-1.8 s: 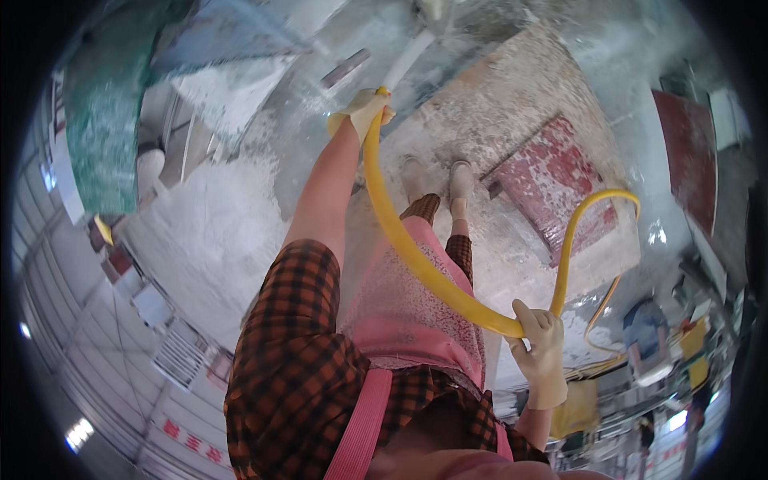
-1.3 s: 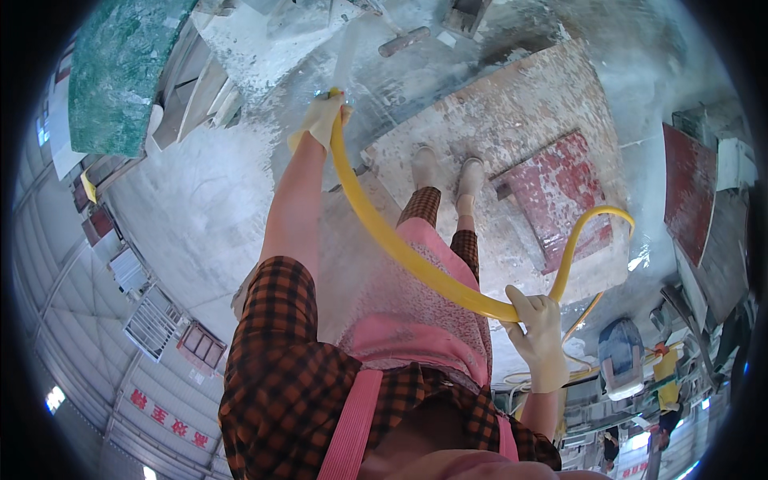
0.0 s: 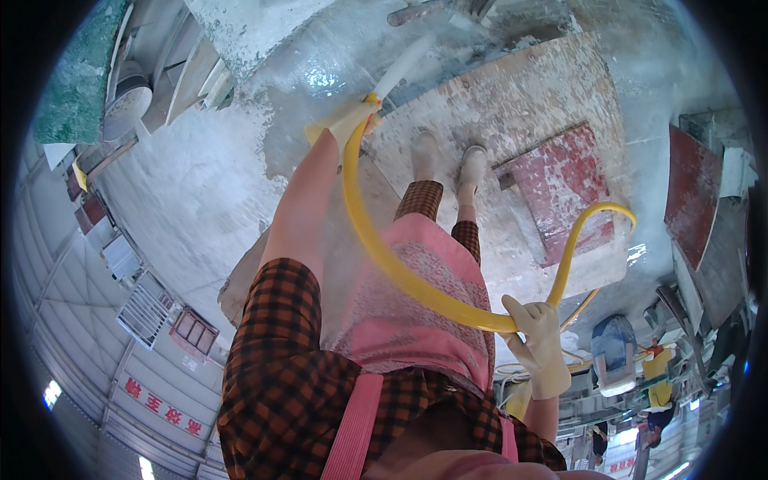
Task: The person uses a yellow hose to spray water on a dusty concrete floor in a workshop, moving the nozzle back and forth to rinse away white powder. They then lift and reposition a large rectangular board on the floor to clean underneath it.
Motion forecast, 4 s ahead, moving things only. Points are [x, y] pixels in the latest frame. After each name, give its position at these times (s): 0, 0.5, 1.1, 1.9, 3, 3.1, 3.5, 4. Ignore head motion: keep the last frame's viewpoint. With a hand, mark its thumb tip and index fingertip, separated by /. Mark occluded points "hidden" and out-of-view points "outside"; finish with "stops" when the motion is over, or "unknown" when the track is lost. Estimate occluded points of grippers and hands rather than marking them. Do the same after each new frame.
yellow hose: [444, 305] [444, 300] [443, 303] [453, 296] [452, 295] [451, 296] [446, 308] [459, 319]
left hand: [379, 106]/[380, 110] [364, 98]/[362, 103] [390, 76]/[394, 76] [395, 48]/[398, 48] [273, 175]/[278, 181] [263, 179]/[269, 183] [269, 165]/[271, 172] [356, 127]/[356, 130]
right hand: [503, 329]/[508, 300] [501, 326]/[510, 297] [502, 330]/[506, 302] [503, 331]/[509, 304] [503, 325]/[511, 291] [502, 325]/[509, 293] [496, 339]/[504, 313] [512, 360]/[534, 329]

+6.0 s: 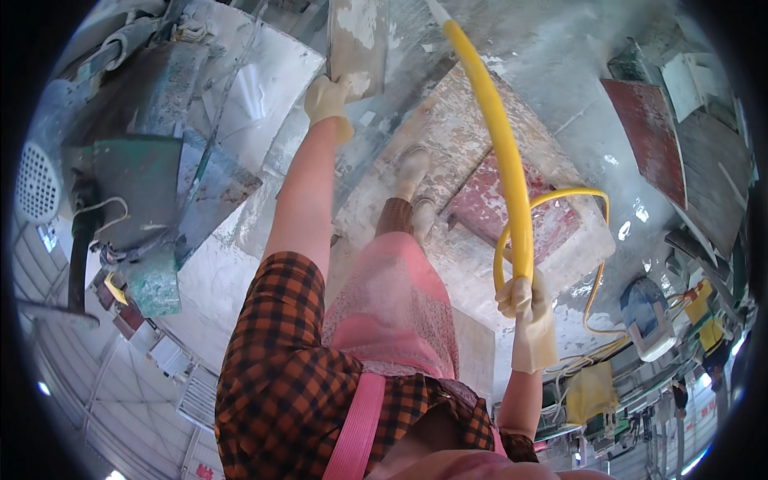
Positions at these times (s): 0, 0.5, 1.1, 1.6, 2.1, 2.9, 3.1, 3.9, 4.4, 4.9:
yellow hose: [520, 222] [519, 218] [528, 216] [591, 151] [624, 82] [556, 50] [516, 67] [561, 21] [556, 5] [557, 2]
large rectangular worn brown board: [358, 43] [352, 70] [357, 74] [391, 32] [380, 59] [392, 59] [392, 59] [392, 59] [392, 67] [352, 45]
left hand: [353, 78]/[328, 84] [329, 126]/[313, 134] [349, 93]/[318, 85] [372, 99]/[362, 104] [342, 139]/[335, 144] [370, 138]/[336, 114] [385, 119]/[354, 92] [350, 112]/[373, 105] [368, 116]/[371, 116] [341, 107]/[337, 118]
right hand: [522, 278]/[511, 264] [524, 275]/[508, 260] [528, 274]/[508, 258] [595, 201]/[568, 191] [640, 129]/[602, 127] [576, 50]/[550, 82] [530, 66]/[516, 90] [573, 28]/[553, 50] [570, 14]/[553, 39] [571, 11]/[556, 37]

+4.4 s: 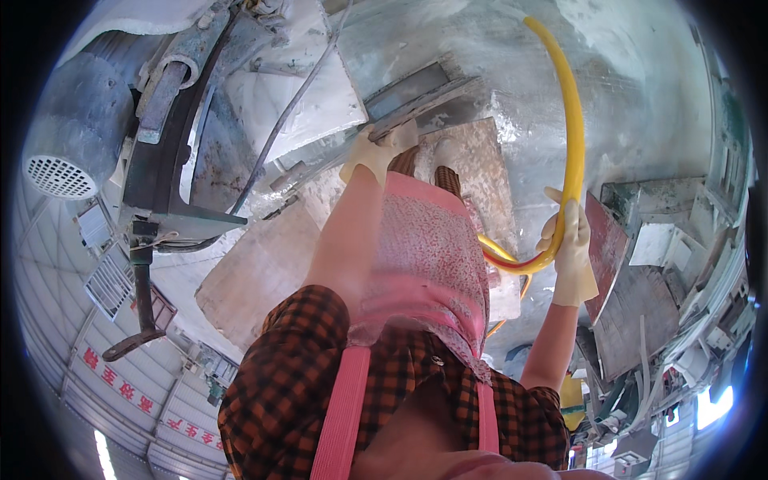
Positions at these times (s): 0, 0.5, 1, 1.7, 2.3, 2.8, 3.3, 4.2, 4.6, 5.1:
yellow hose: [574, 180] [579, 174] [557, 178] [426, 178] [422, 202] [346, 244] [322, 296] [334, 253] [333, 237] [337, 239]
large rectangular worn brown board: [420, 106] [399, 81] [379, 48] [368, 58] hidden hidden hidden [296, 117] stops
left hand: [375, 129]/[378, 127] [358, 120]/[349, 123] [349, 90]/[344, 90] [345, 108]/[342, 101] [300, 241]/[294, 232] [232, 261]/[226, 252] [234, 231]/[251, 220] [260, 195]/[259, 197] [278, 181]/[283, 176] [326, 166]/[334, 162]
right hand: [573, 200]/[549, 195] [579, 193]/[554, 192] [556, 195]/[533, 195] [424, 176]/[431, 180] [416, 210]/[423, 186] [344, 257]/[355, 233] [258, 260]/[263, 243] [266, 245]/[260, 232] [278, 223]/[278, 211] [296, 206]/[300, 198]

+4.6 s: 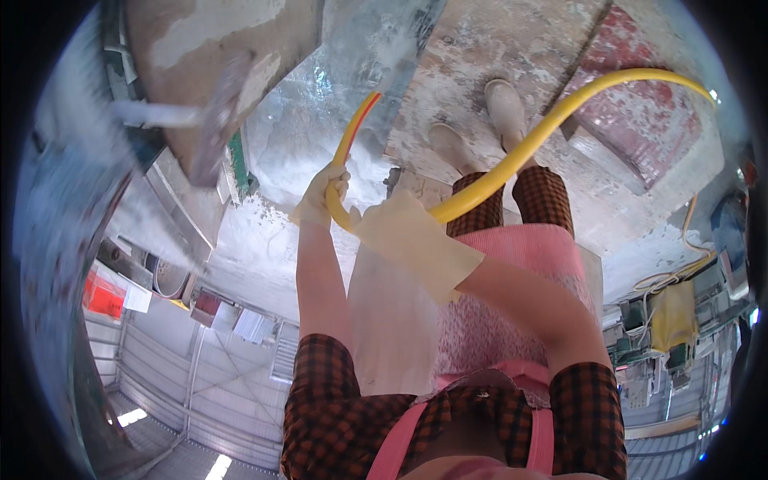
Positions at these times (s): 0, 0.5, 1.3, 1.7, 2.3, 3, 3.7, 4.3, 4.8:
yellow hose: [486, 187] [495, 186] [513, 170] [524, 159] [533, 174] [570, 239] [550, 207] [554, 206] [552, 193]
left hand: [345, 168]/[350, 157] [394, 97]/[402, 87] [399, 70]/[399, 68] [410, 45]/[413, 39] [397, 57]/[400, 58] [403, 49]/[401, 62] [411, 54]/[408, 54] [409, 52]/[409, 48] [422, 9]/[424, 14]
right hand: [378, 229]/[364, 210] [389, 180]/[386, 164] [417, 151]/[393, 119] [419, 139]/[401, 102] [425, 150]/[408, 123] [479, 267]/[453, 238] [447, 228]/[408, 194] [447, 230]/[409, 196] [447, 227]/[415, 189]

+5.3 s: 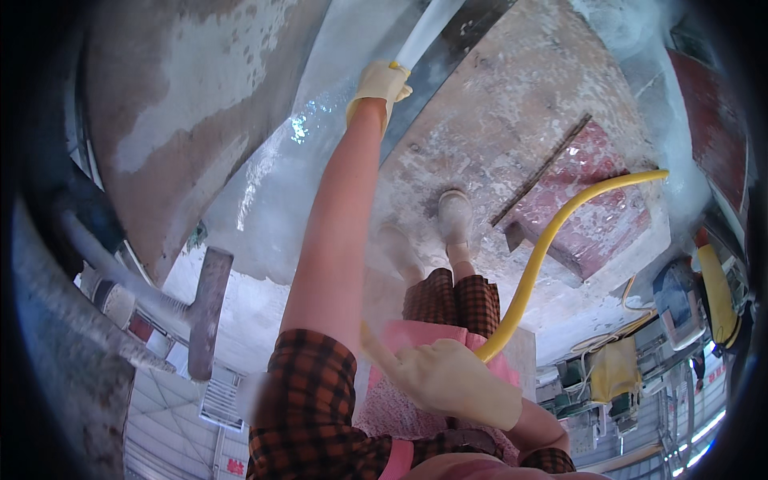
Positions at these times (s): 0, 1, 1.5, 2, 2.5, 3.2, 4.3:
yellow hose: [498, 340] [401, 348] [672, 346] hidden hidden hidden hidden
left hand: [403, 70]/[403, 73] [430, 2]/[419, 9] unknown
right hand: [405, 371]/[375, 337] [479, 422]/[488, 396] [635, 426]/[668, 396] [693, 439]/[711, 399] unknown

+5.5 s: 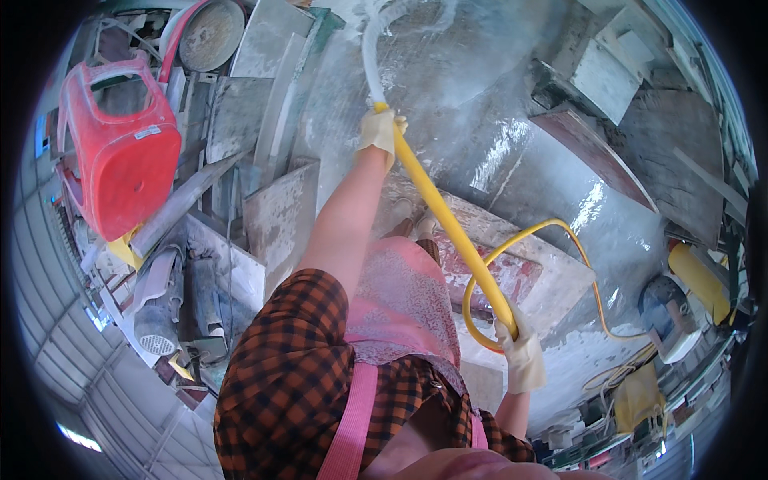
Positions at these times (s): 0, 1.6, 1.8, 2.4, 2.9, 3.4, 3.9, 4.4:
yellow hose: [478, 266] [474, 300] [483, 291] [491, 251] [475, 118] [430, 56] [431, 57] [443, 64]
left hand: [394, 109]/[394, 110] [496, 143]/[491, 143] [497, 124]/[493, 125] [521, 99]/[516, 96] [442, 23]/[442, 28] [359, 26]/[361, 30] [378, 16]/[384, 16] [371, 37]/[375, 37]
right hand: [497, 325]/[505, 300] [482, 356]/[490, 336] [487, 349]/[496, 329] [492, 319]/[501, 301] [495, 169]/[505, 168] [472, 75]/[475, 69] [474, 88]/[476, 81] [496, 88]/[496, 82]

